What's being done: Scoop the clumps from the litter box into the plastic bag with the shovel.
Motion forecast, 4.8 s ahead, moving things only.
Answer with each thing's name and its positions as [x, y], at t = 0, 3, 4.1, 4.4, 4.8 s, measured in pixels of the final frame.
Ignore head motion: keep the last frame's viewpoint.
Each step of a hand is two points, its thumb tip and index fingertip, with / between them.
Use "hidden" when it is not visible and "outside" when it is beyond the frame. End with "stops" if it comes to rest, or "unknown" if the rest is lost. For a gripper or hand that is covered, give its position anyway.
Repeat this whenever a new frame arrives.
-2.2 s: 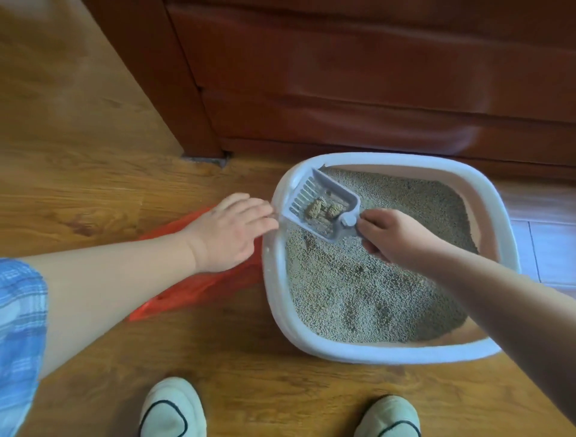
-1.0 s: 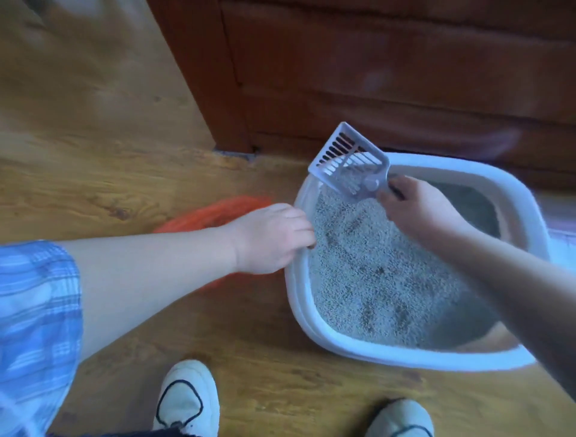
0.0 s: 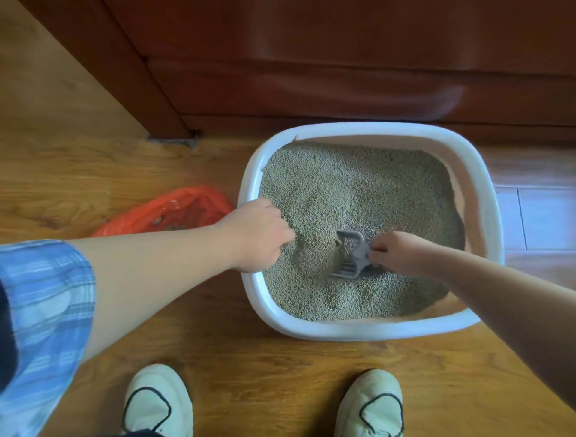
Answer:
gray slotted litter scoop: [351, 255] [377, 202] [314, 187] [341, 199] [357, 202]
left hand: [276, 244]/[275, 244] [275, 231]/[274, 236] stops
right hand: [368, 256]/[377, 269] [394, 201]/[412, 221] [338, 196]/[348, 210] [366, 210]/[374, 226] [381, 217]/[389, 231]

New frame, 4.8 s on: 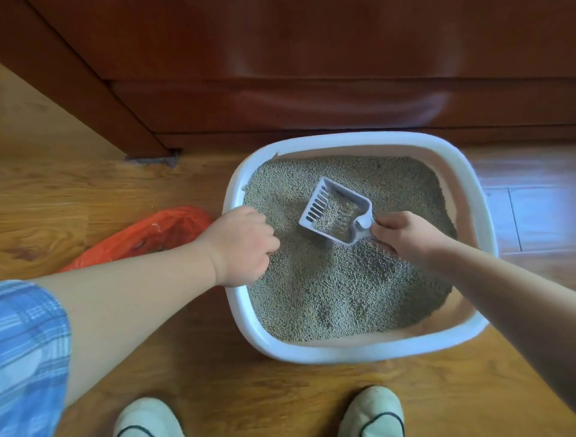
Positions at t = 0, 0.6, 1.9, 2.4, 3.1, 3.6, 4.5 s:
gray slotted litter scoop: [345, 215] [392, 264] [358, 238] [311, 241] [317, 236] [353, 229] [397, 243]
right hand: [370, 230]/[379, 244] [412, 251]/[426, 261] [382, 235]/[401, 248] [324, 234]/[338, 248] [339, 250]/[347, 265] [377, 245]/[390, 265] [421, 241]/[449, 255]

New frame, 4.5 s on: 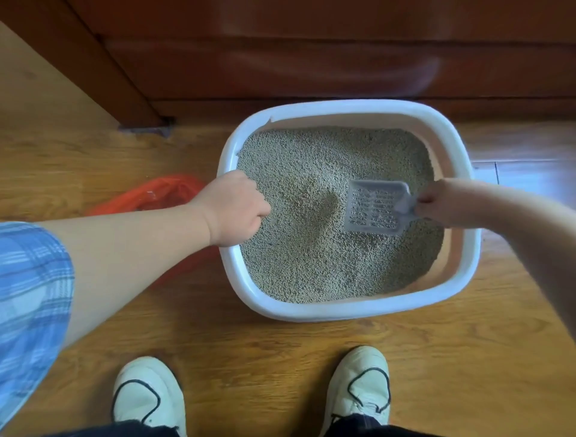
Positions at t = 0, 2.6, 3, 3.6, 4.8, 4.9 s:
gray slotted litter scoop: [385, 207] [165, 206] [160, 206] [294, 141] [417, 219] [405, 220]
right hand: [408, 205]/[434, 217] [220, 202]/[189, 180] [211, 198]/[186, 179] [342, 163]/[328, 132] [425, 210]/[455, 218] [418, 211]/[442, 223]

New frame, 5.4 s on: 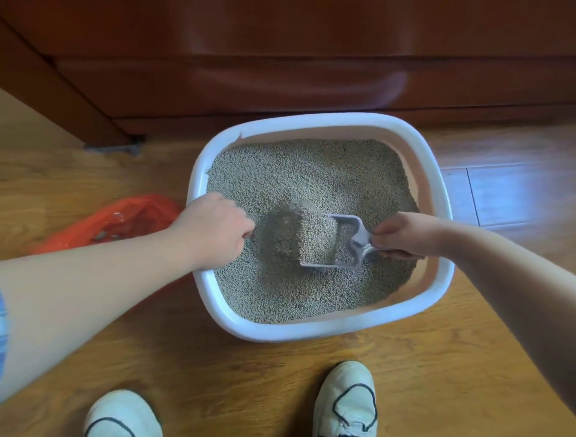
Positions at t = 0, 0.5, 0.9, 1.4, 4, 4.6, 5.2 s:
gray slotted litter scoop: [340, 241] [392, 235] [390, 228] [362, 200] [219, 142] [359, 217] [298, 236]
left hand: [241, 234]/[237, 237] [242, 232]/[238, 237] [241, 235]/[239, 238] [238, 232]/[234, 239] [163, 246]/[191, 244] [231, 241]/[231, 246] [237, 232]/[233, 239]
right hand: [371, 242]/[386, 254] [413, 237]/[441, 256] [403, 237]/[413, 256] [369, 223]/[363, 235] [255, 174]/[252, 185] [369, 214]/[397, 226] [324, 239]/[340, 250]

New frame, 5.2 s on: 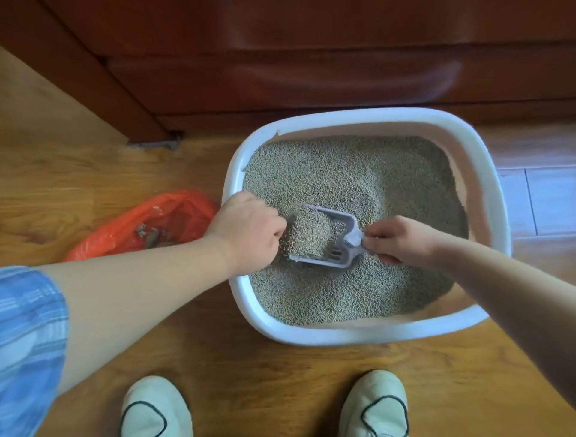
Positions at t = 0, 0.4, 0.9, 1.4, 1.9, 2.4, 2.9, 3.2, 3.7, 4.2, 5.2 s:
gray slotted litter scoop: [333, 238] [341, 225] [318, 189] [293, 220] [426, 213] [304, 264] [394, 247] [317, 220] [377, 191] [380, 194] [417, 207]
left hand: [271, 232]/[267, 239] [273, 231]/[268, 239] [269, 230]/[279, 224] [273, 232]/[273, 234] [271, 232]/[272, 239] [272, 229]/[273, 237] [271, 229]/[272, 236] [272, 229]/[271, 236] [271, 229]/[272, 238] [271, 231]/[271, 239] [399, 217]/[423, 173]
right hand: [360, 243]/[377, 256] [372, 232]/[390, 245] [337, 191]/[357, 209] [305, 220]/[328, 234] [450, 218]/[463, 229] [324, 262]/[344, 279] [426, 244]/[451, 256] [341, 227]/[353, 243] [397, 208]/[395, 223] [415, 218]/[412, 206] [447, 241]/[451, 228]

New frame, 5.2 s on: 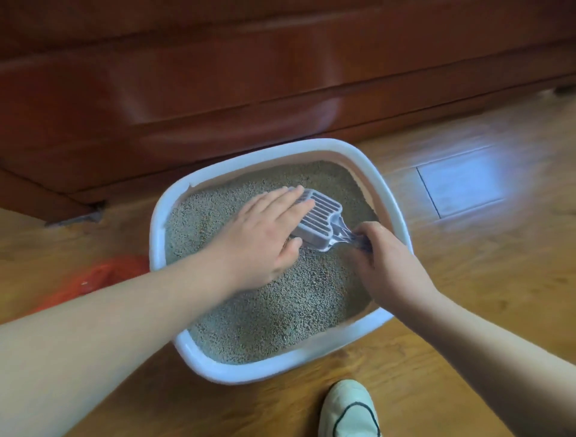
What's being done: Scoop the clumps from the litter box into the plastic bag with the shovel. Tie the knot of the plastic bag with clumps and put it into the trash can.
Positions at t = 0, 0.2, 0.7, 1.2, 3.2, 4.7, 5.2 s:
gray slotted litter scoop: [322, 223] [397, 199] [401, 209] [403, 201] hidden hidden hidden
red plastic bag: hidden hidden hidden hidden [84, 340] outside hidden
left hand: [299, 238]/[310, 196] [358, 213]/[360, 179] [356, 235]/[354, 213] [331, 241]/[333, 218] outside outside unknown
right hand: [351, 246]/[352, 234] [417, 237]/[427, 233] [410, 236]/[416, 235] [426, 223]/[432, 216] [144, 314]/[122, 298] outside unknown

